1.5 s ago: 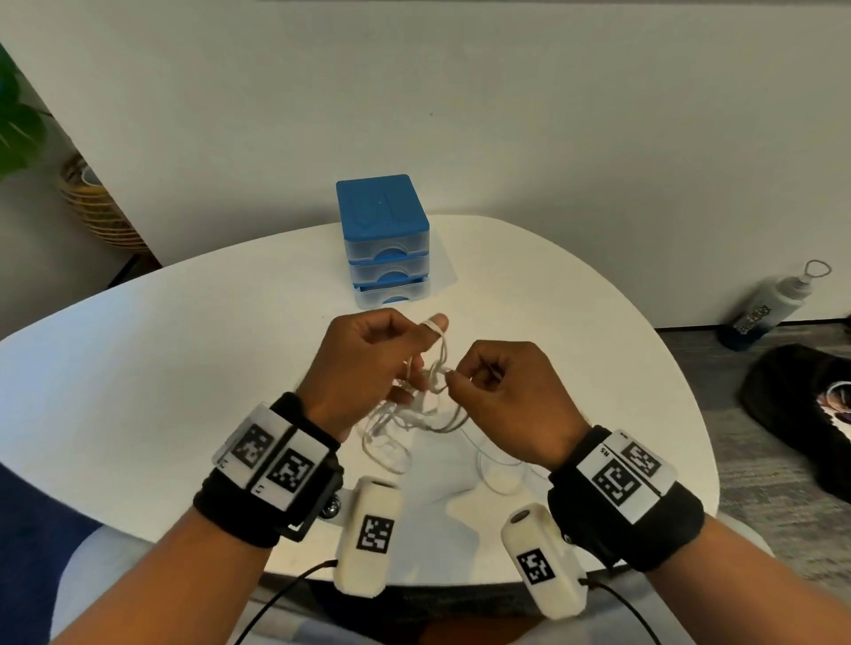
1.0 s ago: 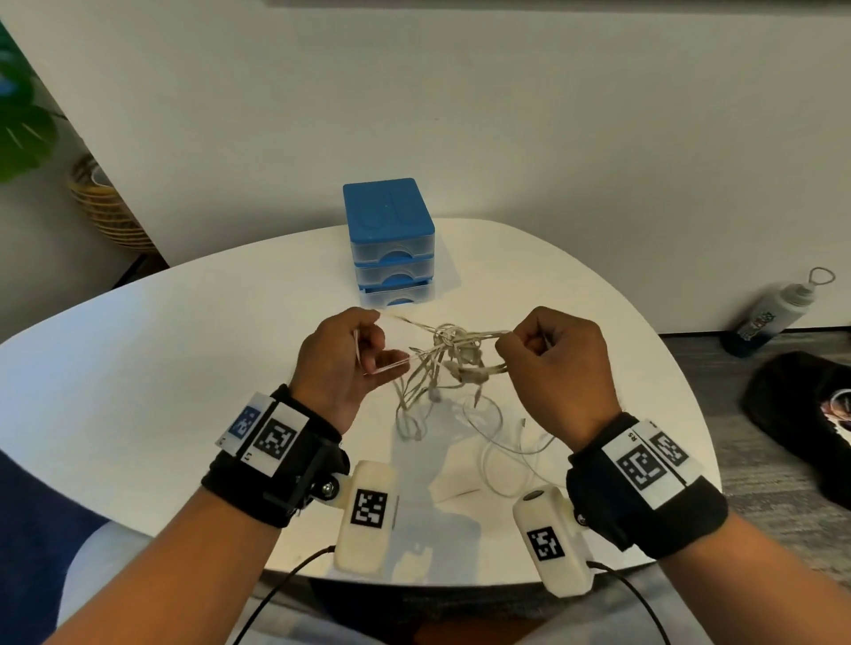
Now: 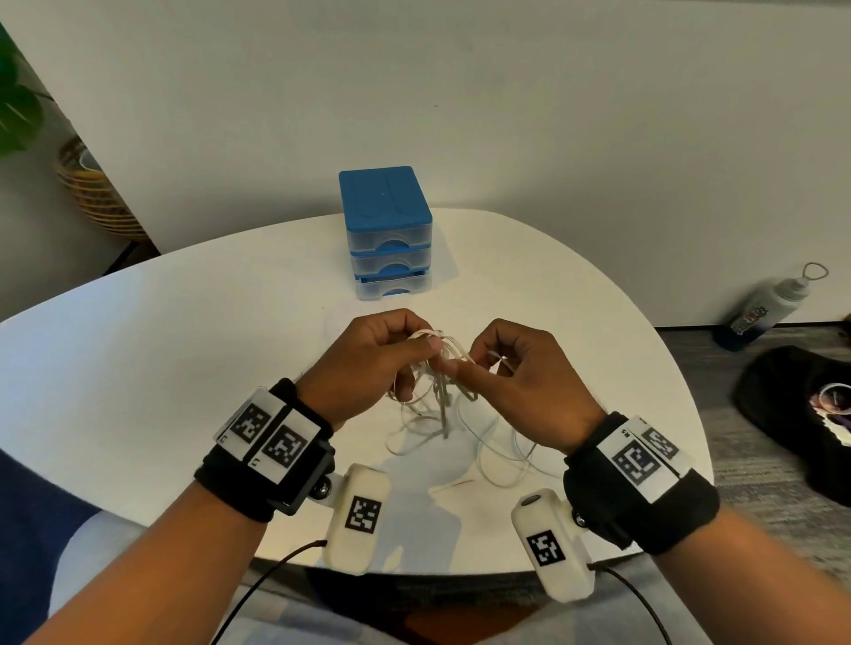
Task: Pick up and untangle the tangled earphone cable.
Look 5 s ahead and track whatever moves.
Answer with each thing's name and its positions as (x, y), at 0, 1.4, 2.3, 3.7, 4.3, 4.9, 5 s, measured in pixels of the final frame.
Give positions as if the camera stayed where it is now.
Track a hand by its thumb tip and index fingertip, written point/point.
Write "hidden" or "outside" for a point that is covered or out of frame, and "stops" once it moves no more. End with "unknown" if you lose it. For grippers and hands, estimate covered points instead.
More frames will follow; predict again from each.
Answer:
tangled white earphones: (441, 372) (414, 336) (458, 401) (302, 345) (312, 347) (354, 361) (368, 360)
left hand: (435, 340)/(438, 351) (365, 284)/(378, 271) (458, 383)/(458, 362) (282, 294)/(284, 303) (282, 302)/(286, 308) (339, 308)/(340, 322) (350, 311)/(355, 324)
right hand: (445, 360)/(471, 373) (501, 356)/(461, 320) (492, 305)/(488, 311) (545, 352)/(570, 371) (715, 271)/(710, 272) (498, 336)/(517, 316) (420, 402)/(430, 371)

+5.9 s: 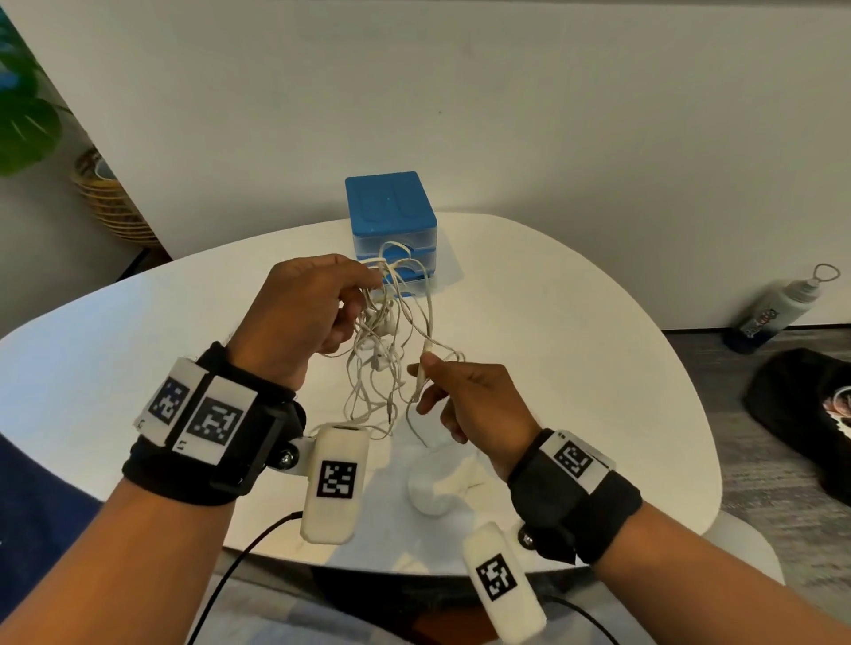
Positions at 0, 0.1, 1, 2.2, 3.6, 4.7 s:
tangled white earphones: (383, 335) (369, 336) (335, 322) (381, 342) (459, 430) (432, 374)
left hand: (371, 275)/(371, 296) (347, 278)/(352, 291) (303, 266)/(307, 274) (360, 302)/(370, 308) (464, 373)/(445, 353) (433, 313)/(431, 338)
right hand: (429, 350)/(411, 385) (450, 345)/(429, 369) (536, 366)/(554, 362) (493, 300)/(485, 316) (473, 324)/(463, 346) (493, 295)/(493, 315)

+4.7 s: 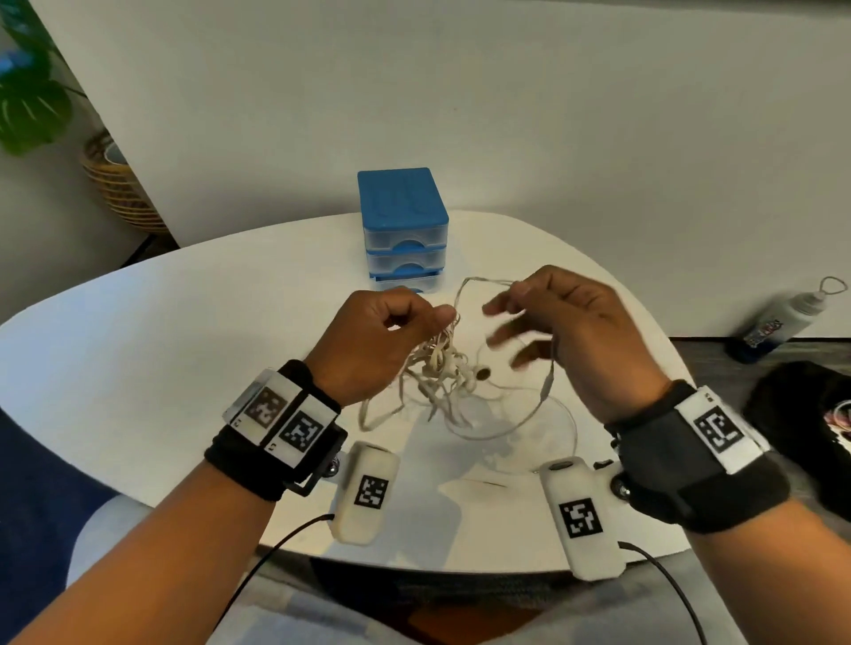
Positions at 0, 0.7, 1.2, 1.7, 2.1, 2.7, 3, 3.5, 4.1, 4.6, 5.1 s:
tangled white earphones: (444, 370) (452, 365) (451, 379) (462, 389) (460, 366) (460, 366) (448, 362) (460, 362) (466, 366) (472, 358) (460, 379)
left hand: (448, 309)/(443, 334) (459, 285)/(439, 339) (463, 303)/(463, 338) (481, 347)/(467, 362) (446, 326)/(446, 324) (454, 341)/(449, 328) (477, 361)/(458, 327) (482, 338)/(485, 312) (459, 316)/(469, 330) (474, 332)/(483, 319) (478, 333)/(479, 339)
right hand: (509, 293)/(508, 314) (480, 340)/(478, 346) (455, 344)/(454, 318) (478, 348)/(472, 351) (476, 341)/(480, 329) (492, 329)/(488, 333) (478, 338)/(479, 335) (485, 345)/(474, 335) (480, 347)/(488, 308) (484, 331)/(489, 334) (470, 346)/(483, 349)

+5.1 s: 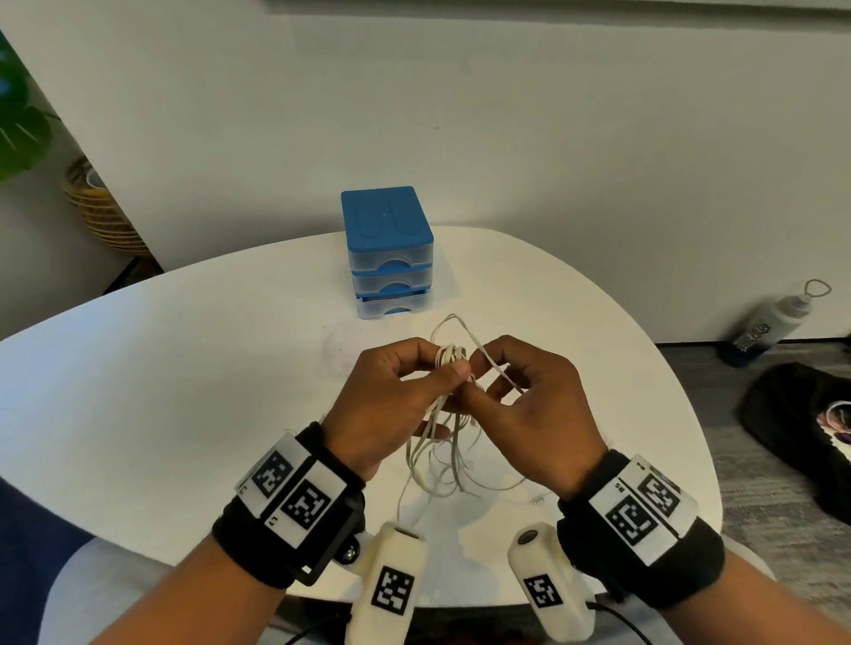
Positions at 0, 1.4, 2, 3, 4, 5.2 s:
tangled white earphones: (447, 410) (439, 396) (448, 396) (453, 388) (454, 388) (461, 393)
left hand: (463, 361)/(465, 367) (445, 341)/(438, 366) (436, 336)/(450, 356) (447, 345)/(462, 326) (462, 366)/(447, 312) (453, 361)/(458, 349)
right hand: (455, 376)/(469, 378) (463, 364)/(482, 358) (478, 351)/(496, 345) (484, 353)/(502, 347) (473, 363)/(486, 355) (488, 359)/(488, 330)

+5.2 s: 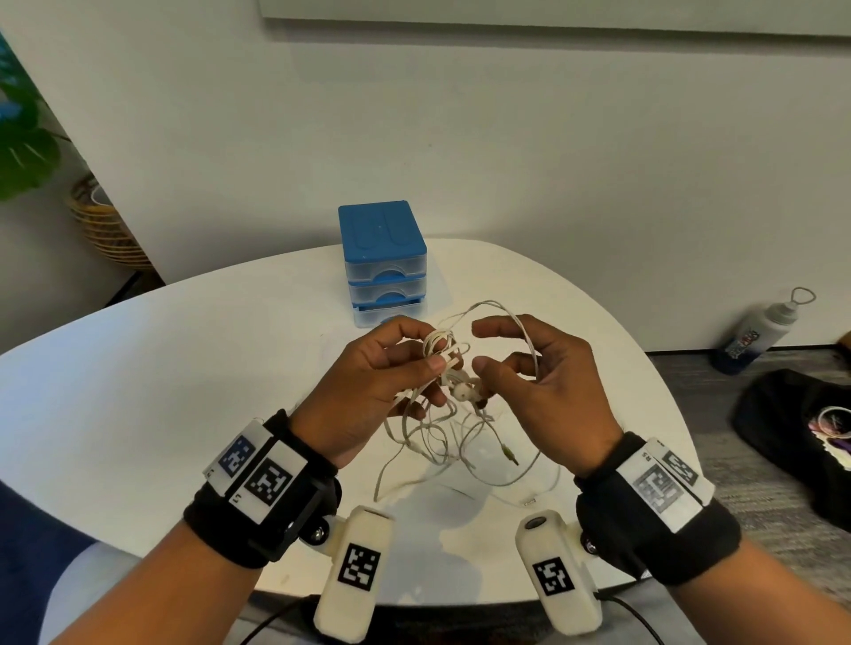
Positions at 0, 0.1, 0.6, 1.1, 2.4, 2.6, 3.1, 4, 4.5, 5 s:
tangled white earphones: (449, 391) (449, 393) (448, 397) (431, 383) (434, 416) (432, 412) (433, 409) (441, 449) (443, 445) (427, 396)
left hand: (441, 360)/(446, 349) (434, 357)/(443, 352) (443, 361)/(453, 353) (416, 341)/(435, 335) (436, 371)/(437, 386) (438, 367)/(442, 380) (434, 362)/(445, 379) (450, 404)/(448, 418) (478, 392)/(465, 412) (438, 365)/(420, 369)
right hand: (474, 359)/(474, 332) (473, 361)/(468, 343) (487, 363)/(487, 373) (463, 370)/(471, 376) (515, 320)/(514, 329) (513, 323)/(515, 332) (457, 373)/(454, 373) (469, 367)/(462, 344) (502, 340)/(500, 358) (512, 327)/(506, 340)

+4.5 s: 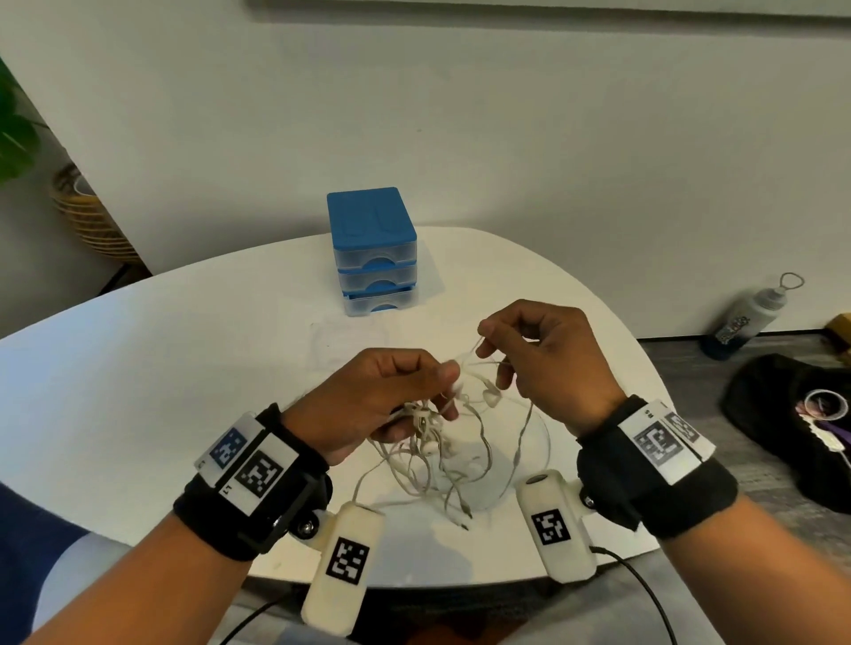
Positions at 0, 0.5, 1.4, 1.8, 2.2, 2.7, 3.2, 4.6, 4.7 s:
tangled white earphones: (431, 428) (415, 380) (398, 382) (416, 383) (424, 407) (425, 380) (437, 369) (417, 388) (417, 388)
left hand: (464, 373)/(452, 394) (425, 348)/(408, 353) (388, 339)/(400, 342) (404, 332)/(426, 346) (419, 350)/(443, 371) (413, 341)/(429, 360) (461, 386)/(428, 312) (427, 356)/(439, 360) (424, 358)/(435, 357)
right hand: (490, 323)/(487, 342) (499, 310)/(493, 322) (512, 299)/(486, 316) (493, 345)/(519, 345) (451, 381)/(435, 375) (467, 335)/(461, 344) (486, 318)/(480, 323) stops

